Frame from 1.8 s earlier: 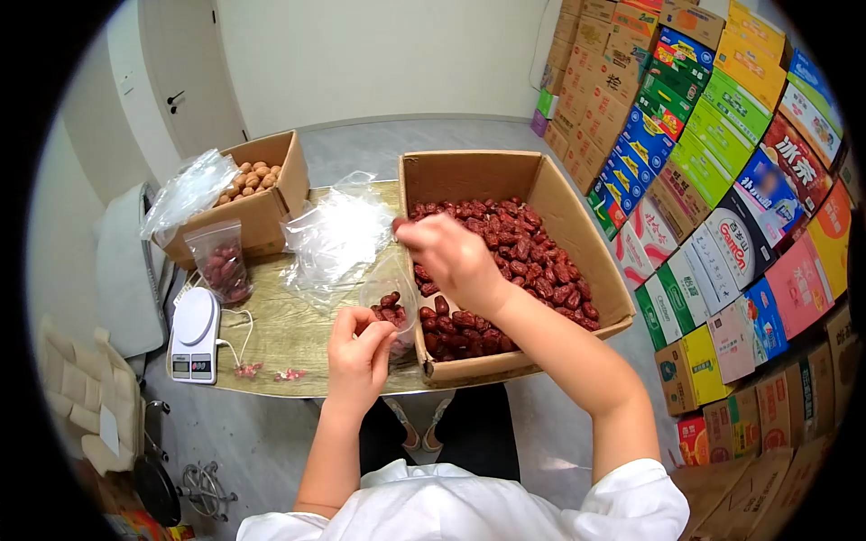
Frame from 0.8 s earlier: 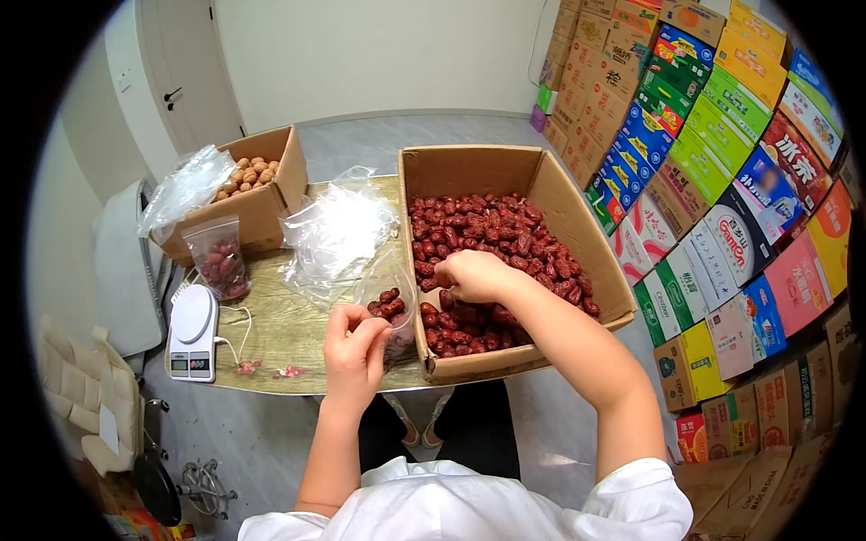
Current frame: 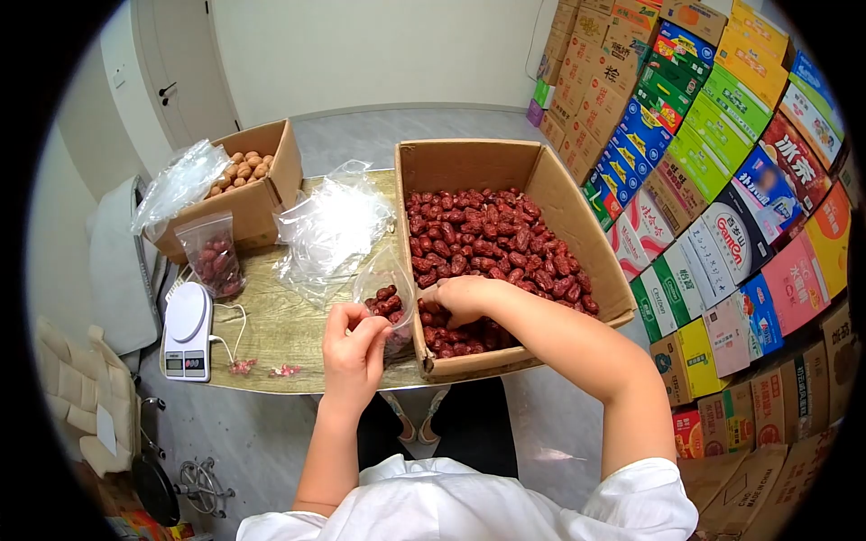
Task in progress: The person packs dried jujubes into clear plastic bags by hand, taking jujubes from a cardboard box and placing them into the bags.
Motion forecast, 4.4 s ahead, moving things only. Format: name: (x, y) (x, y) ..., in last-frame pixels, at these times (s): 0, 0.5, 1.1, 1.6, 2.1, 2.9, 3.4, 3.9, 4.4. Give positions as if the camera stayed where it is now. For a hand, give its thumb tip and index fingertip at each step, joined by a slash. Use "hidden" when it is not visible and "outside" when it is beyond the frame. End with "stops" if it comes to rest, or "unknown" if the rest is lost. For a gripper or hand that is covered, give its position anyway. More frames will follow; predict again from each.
handful of red jujubes: hidden (428, 282) (393, 263) (390, 300) hidden hidden hidden hidden hidden
right hand: (450, 327)/(425, 312) (445, 295)/(434, 276) (399, 280)/(391, 252) (416, 248)/(420, 230) (454, 299)/(426, 282) (451, 313)/(430, 301) (449, 319)/(430, 303) (456, 317)/(436, 301) (424, 257)/(418, 220)

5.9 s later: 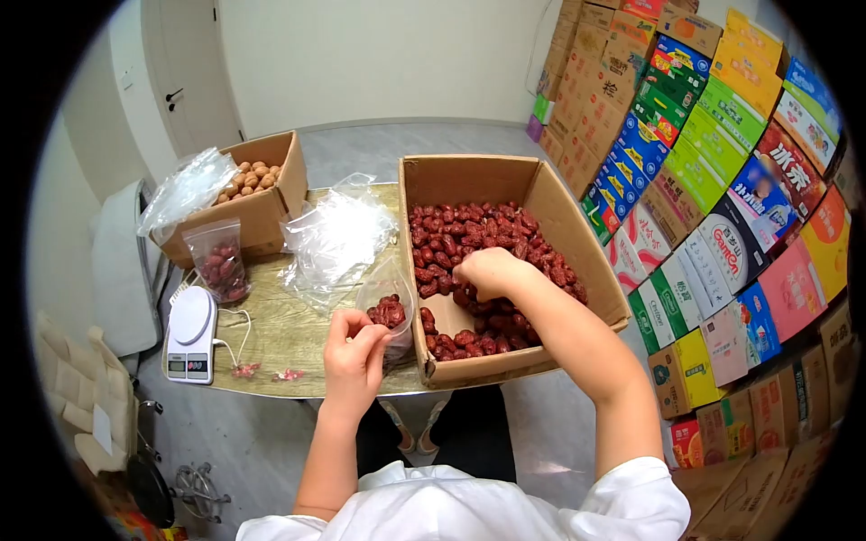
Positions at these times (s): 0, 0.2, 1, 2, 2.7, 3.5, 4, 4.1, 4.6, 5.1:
handful of red jujubes: (464, 291) (464, 298) hidden (382, 294) (391, 298) hidden hidden hidden hidden hidden
handful of red jujubes: hidden hidden hidden hidden hidden hidden hidden hidden (482, 272) (400, 268)
right hand: (484, 299)/(468, 285) (488, 311)/(472, 295) (484, 313)/(472, 305) (400, 299)/(387, 287) (439, 224)/(436, 214) (526, 303)/(503, 284) (523, 301)/(508, 289) (522, 302)/(509, 291) (496, 283)/(486, 268) (407, 283)/(395, 266)

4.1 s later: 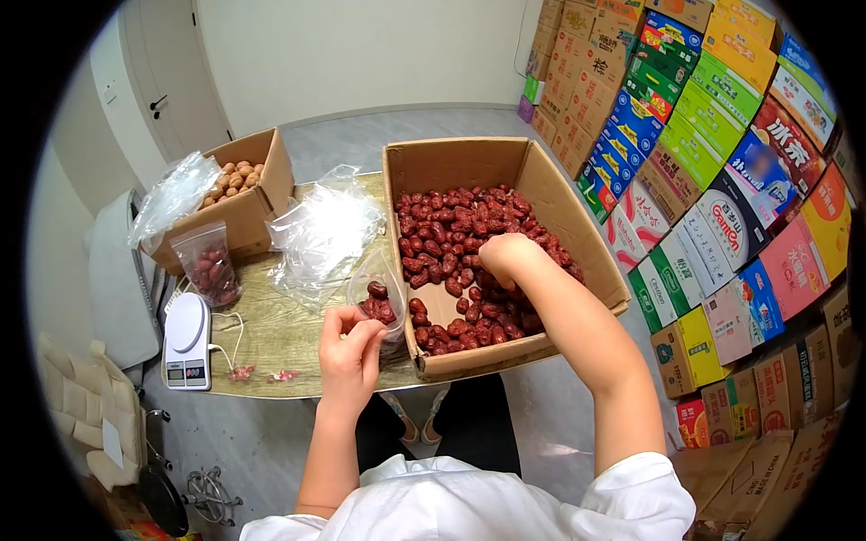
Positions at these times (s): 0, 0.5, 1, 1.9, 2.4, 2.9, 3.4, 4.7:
handful of red jujubes: hidden (473, 259) (381, 261) hidden hidden hidden hidden hidden
right hand: (517, 287)/(503, 276) (488, 269)/(476, 254) (390, 276)/(375, 259) (464, 271)/(453, 265) (496, 316)/(466, 316) (486, 309)/(472, 306) (456, 273)/(440, 260) (396, 267)/(385, 260)

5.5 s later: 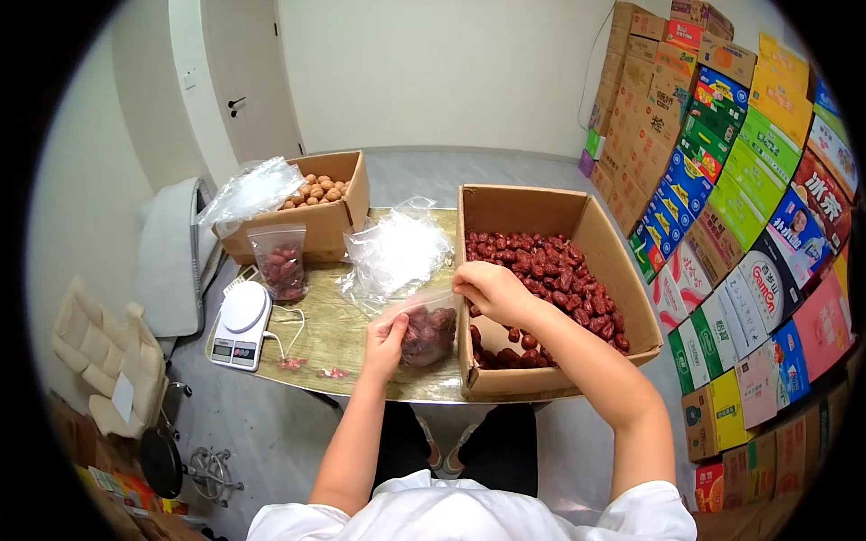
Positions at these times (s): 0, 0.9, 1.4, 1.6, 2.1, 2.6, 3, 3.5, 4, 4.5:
clear zip bag of jujubes: (425, 331) (404, 334) (402, 335) (403, 335) (417, 339) (422, 339) (422, 339) (415, 335) (412, 334) (406, 333)
left hand: (405, 311)/(422, 311) (365, 306)/(388, 306) (363, 314)/(386, 313) (368, 314)/(376, 304) (420, 299)/(414, 294) (423, 290)/(419, 291) (417, 296)/(411, 298) (382, 316)/(376, 320) (358, 326)/(350, 332) (378, 327)/(388, 317)
right hand: (459, 291)/(460, 286) (421, 289)/(422, 285) (430, 288)/(432, 287) (431, 288)/(432, 287) (430, 289)/(430, 286) (430, 292)/(433, 288) (433, 293)/(434, 290) (438, 287)/(439, 285) stops

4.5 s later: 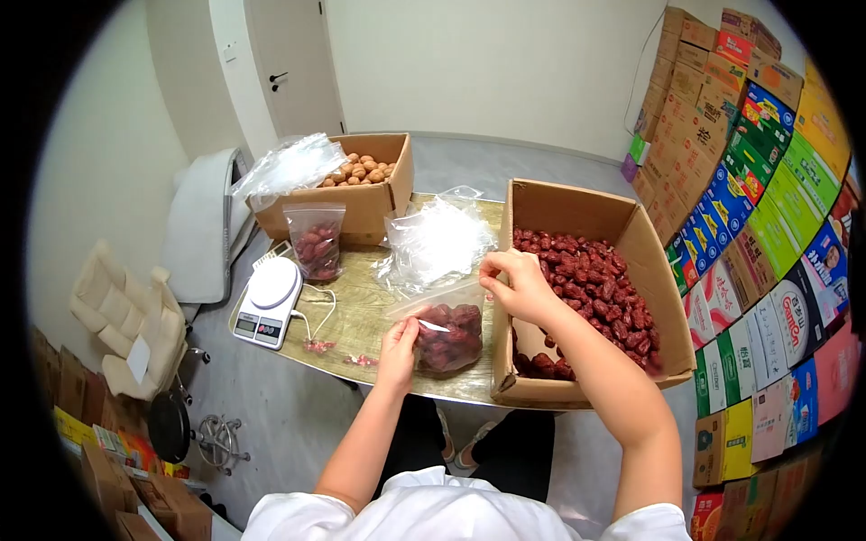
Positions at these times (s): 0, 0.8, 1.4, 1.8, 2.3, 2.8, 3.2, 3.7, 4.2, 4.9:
clear zip bag of jujubes: (445, 330) (342, 249) (353, 248) stops
empty clear zip bag: hidden hidden (432, 252) (450, 245) (468, 261) (477, 281) (488, 282) (486, 284) (472, 278) (494, 252)
left hand: (414, 319)/(426, 309) (328, 238)/(322, 234) (413, 244)/(405, 235) (426, 266)/(420, 267) (439, 324)/(438, 323) (452, 351)/(443, 349) (432, 346)/(426, 342) (431, 279)/(430, 272) (382, 256)/(383, 259) (442, 304)/(436, 276)
right hand: (482, 283)/(485, 279) (481, 280)/(490, 272) (486, 280)/(494, 272) (491, 260)/(499, 254) (536, 220)/(548, 204) (531, 240)/(526, 203) (523, 229)/(519, 227) (517, 234)/(518, 236) (526, 227)/(526, 232) (551, 218)/(564, 198)

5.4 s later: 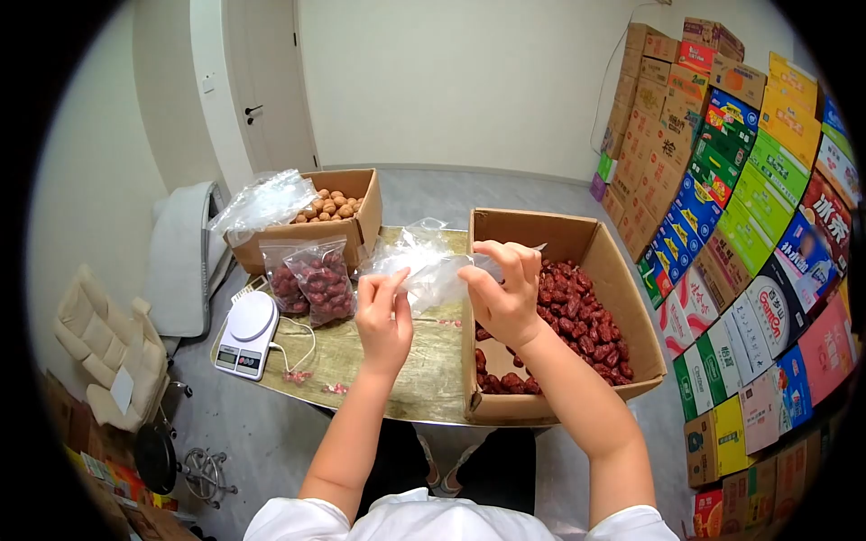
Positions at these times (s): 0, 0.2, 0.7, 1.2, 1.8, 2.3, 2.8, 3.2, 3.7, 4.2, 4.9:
empty clear zip bag: (444, 277) (431, 272) (424, 280) (432, 275) (464, 272) (409, 275) (409, 267) (425, 281) (451, 327) (454, 327) (444, 343)
left hand: (399, 292)/(404, 272) (388, 297)/(383, 287) (381, 294)/(375, 285) (398, 300)/(396, 300) (436, 326)/(417, 288) (372, 289)/(387, 286) (359, 294)/(372, 285) (367, 321)/(384, 319) (426, 340)/(406, 305) (455, 351)/(440, 303) (433, 316)/(431, 312)
right hand: (475, 278)/(467, 271) (479, 259)/(481, 260) (482, 261)/(479, 260) (463, 282)/(462, 276) (512, 246)/(518, 246) (502, 229)/(527, 211) (470, 258)/(470, 261) (475, 265)/(486, 254) (458, 298)/(462, 275) (457, 308)/(450, 285) (439, 324)/(435, 294)

